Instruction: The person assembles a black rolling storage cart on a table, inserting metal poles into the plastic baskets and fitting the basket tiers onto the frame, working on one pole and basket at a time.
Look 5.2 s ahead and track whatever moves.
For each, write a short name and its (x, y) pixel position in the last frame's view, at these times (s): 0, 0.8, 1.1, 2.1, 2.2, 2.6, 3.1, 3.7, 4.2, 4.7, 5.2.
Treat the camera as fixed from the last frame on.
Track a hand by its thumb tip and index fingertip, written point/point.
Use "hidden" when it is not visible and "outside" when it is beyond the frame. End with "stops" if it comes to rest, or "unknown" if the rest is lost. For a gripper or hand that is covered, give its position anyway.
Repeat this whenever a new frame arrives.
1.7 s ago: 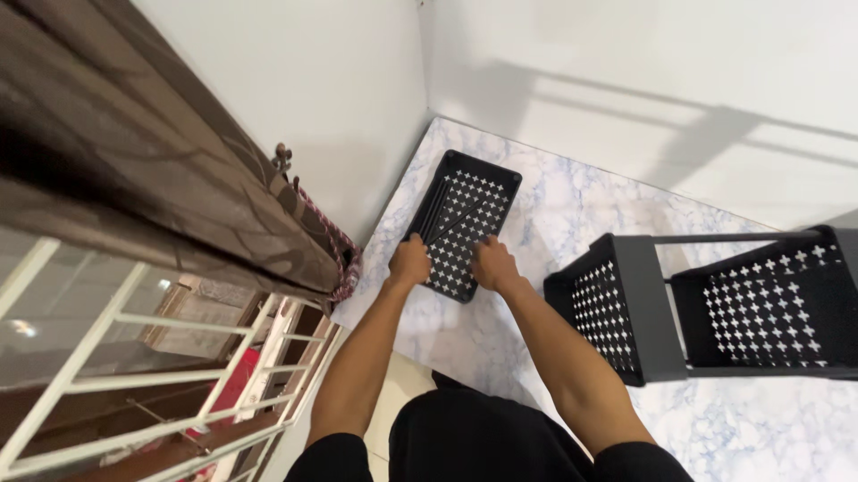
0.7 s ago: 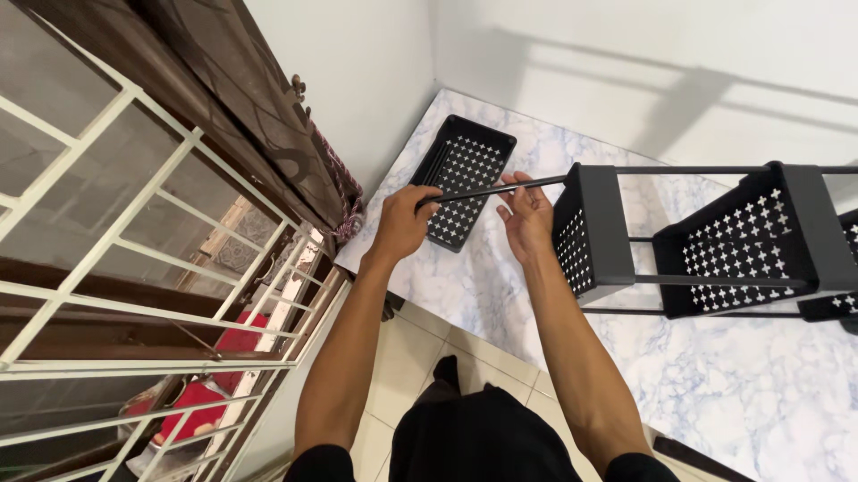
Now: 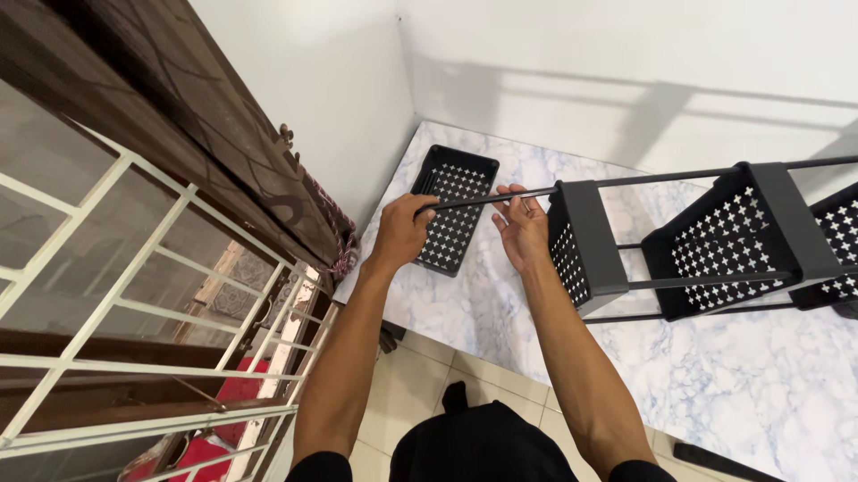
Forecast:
left hand: (431, 211)/(435, 200) (427, 199)/(434, 193) (428, 198)/(434, 192) (442, 190)/(442, 179) (450, 196)/(451, 187) (441, 187)/(430, 179) (432, 188)/(427, 186) (436, 193)/(429, 192) stops
right hand: (515, 197)/(513, 188) (517, 191)/(513, 186) (518, 190)/(514, 186) (531, 180)/(530, 183) (529, 182)/(529, 182) (514, 186)/(519, 179) (503, 198)/(508, 194) (522, 202)/(514, 184) (522, 193)/(514, 176) (522, 195)/(520, 183) (522, 195)/(520, 183)

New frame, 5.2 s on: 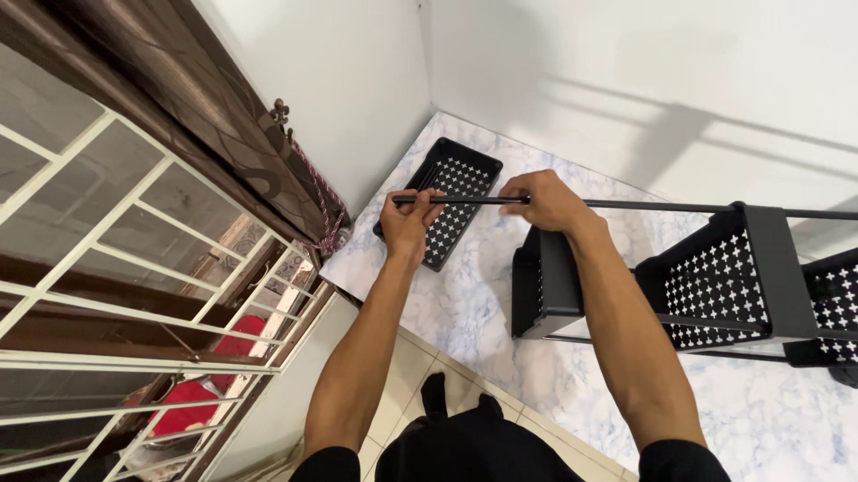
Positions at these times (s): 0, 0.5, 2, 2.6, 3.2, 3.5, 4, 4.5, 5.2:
black metal pole: (461, 199) (463, 201) (479, 204) stops
left hand: (425, 191)/(415, 193) (432, 200)/(432, 193) (455, 206)/(449, 207) (459, 201)/(451, 207) (464, 199)/(458, 201) (463, 198)/(455, 198) (465, 200)/(462, 191) (465, 201)/(460, 198) (465, 205)/(460, 204)
right hand: (504, 209)/(506, 196) (497, 199)/(500, 178) (515, 203)/(514, 195) (514, 199)/(509, 197) (508, 199)/(504, 198) (509, 196)/(503, 200) (510, 195)/(504, 195) (510, 195)/(507, 194) (516, 194)/(514, 195)

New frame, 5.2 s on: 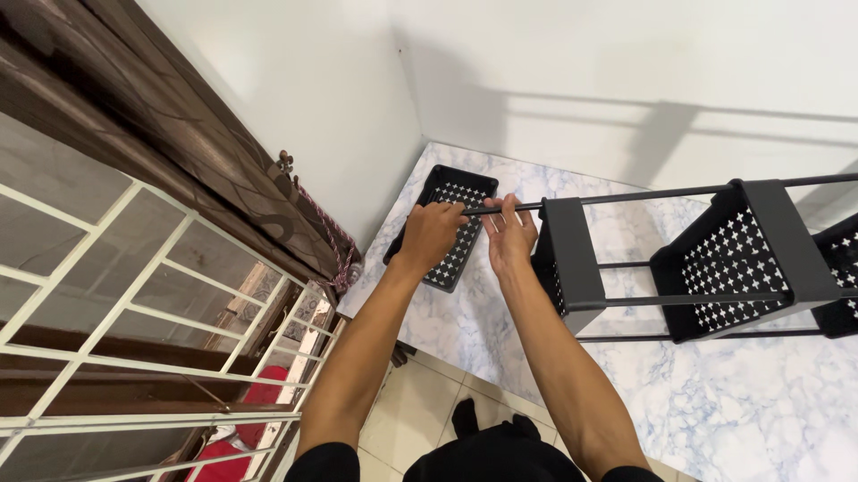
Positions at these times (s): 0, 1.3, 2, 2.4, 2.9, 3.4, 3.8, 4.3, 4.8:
left hand: (464, 217)/(459, 217) (468, 213)/(458, 221) (472, 214)/(463, 218) (474, 213)/(462, 218) (480, 209)/(470, 215) (485, 209)/(480, 205) (485, 210)/(475, 214) (480, 206)/(470, 217) (486, 204)/(478, 214)
right hand: (510, 201)/(508, 202) (508, 199)/(506, 201) (509, 198)/(505, 198) (510, 198)/(506, 199) (515, 197)/(508, 203) (519, 196)/(511, 197) (518, 198)/(511, 197) (515, 200)/(507, 207) (569, 165)/(570, 168)

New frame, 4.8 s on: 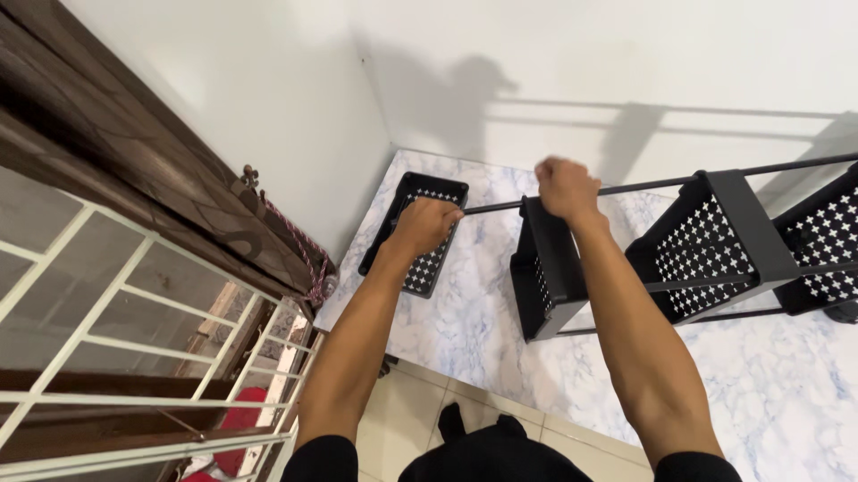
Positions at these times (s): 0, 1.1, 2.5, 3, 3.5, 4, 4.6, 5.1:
left hand: (461, 212)/(453, 221) (474, 218)/(465, 223) (465, 221)/(463, 207) (387, 273)/(387, 266) (390, 313)/(398, 297) (401, 309)/(400, 306) (393, 301)/(393, 301) (385, 292)/(382, 292)
right hand: (537, 168)/(538, 172) (506, 209)/(510, 213) (495, 219)/(496, 201) (418, 317)/(421, 313) (431, 324)/(426, 304) (429, 326)/(427, 326) stops

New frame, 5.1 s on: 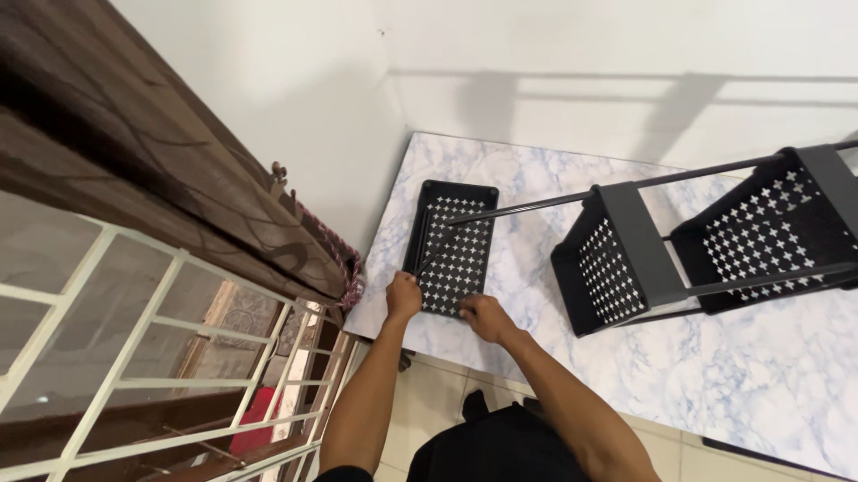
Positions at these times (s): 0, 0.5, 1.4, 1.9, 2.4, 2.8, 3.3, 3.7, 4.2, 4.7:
black metal pole: (434, 250) (471, 276) (488, 354) (522, 353) (502, 337) (524, 338) (513, 330) (485, 337) (469, 349) (513, 335)
left hand: (413, 276)/(410, 276) (418, 303)/(429, 310) (474, 358)/(472, 344) (532, 370)/(531, 350) (442, 368)/(440, 361) (491, 399)/(500, 402) (494, 392)/(503, 393) (470, 366)/(441, 337) (417, 356)/(415, 348) (479, 359)/(486, 343)
right hand: (463, 313)/(460, 307) (499, 258)/(496, 241) (523, 362)/(511, 367) (536, 359)/(523, 353) (559, 318)/(554, 311) (547, 315)/(543, 301) (516, 348)/(506, 324) (514, 358)/(503, 339) (529, 350)/(519, 337) (558, 328)/(552, 321)

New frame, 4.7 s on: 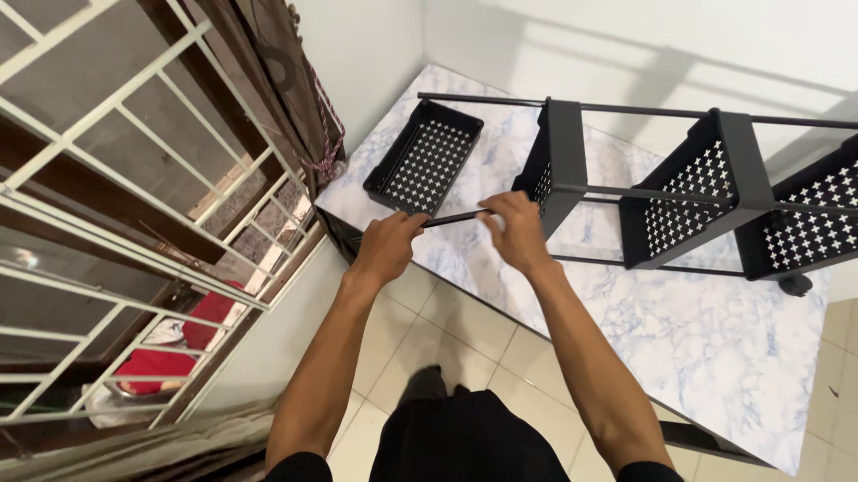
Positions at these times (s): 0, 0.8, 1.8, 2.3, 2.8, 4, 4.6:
black metal pole: (449, 220) (500, 200) (497, 191) (488, 197) (484, 200) (475, 194) (473, 195)
left hand: (415, 230)/(425, 220) (468, 207)/(492, 193) (503, 196)/(492, 199) (498, 202)/(491, 203) (502, 204)/(492, 208) (496, 193)/(482, 199) (494, 200)/(480, 205)
right hand: (484, 214)/(481, 206) (609, 161)/(608, 160) (616, 163)/(611, 164) (594, 174)/(593, 167) (525, 210)/(517, 216) (525, 198)/(516, 203) (562, 148)/(566, 161)

